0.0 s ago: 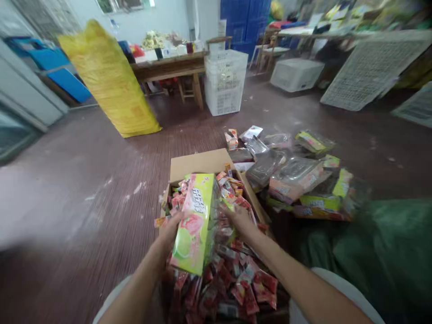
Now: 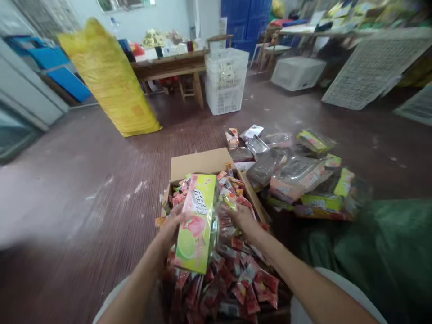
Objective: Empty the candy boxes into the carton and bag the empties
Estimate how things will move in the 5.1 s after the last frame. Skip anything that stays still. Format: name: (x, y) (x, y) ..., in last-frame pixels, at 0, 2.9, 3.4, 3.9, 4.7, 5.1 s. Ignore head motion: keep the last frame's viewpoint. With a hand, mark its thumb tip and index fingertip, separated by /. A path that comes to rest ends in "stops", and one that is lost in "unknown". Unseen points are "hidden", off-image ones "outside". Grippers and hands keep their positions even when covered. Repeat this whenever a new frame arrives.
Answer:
green and pink candy box: (196, 222) (188, 198) (182, 185) (182, 179) (326, 132) (338, 167)
right hand: (218, 208)/(220, 209) (228, 202)/(224, 212) (224, 207)/(218, 204) (218, 209)/(217, 209) (233, 217)/(233, 216) (208, 259)/(206, 230)

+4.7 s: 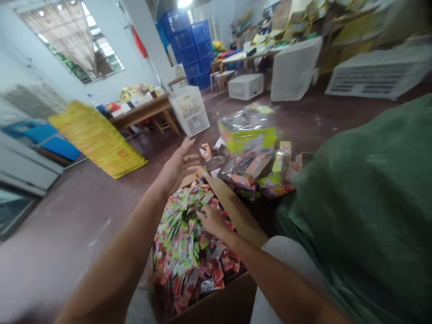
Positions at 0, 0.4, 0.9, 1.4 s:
green and pink candy box: (250, 131) (270, 151) stops
left hand: (189, 144)/(195, 144) (180, 226)/(179, 214) (175, 214)/(178, 204) (184, 234)/(179, 219)
right hand: (199, 213)/(201, 213) (188, 254)/(185, 232) (207, 238)/(206, 225) (183, 225)/(182, 211)

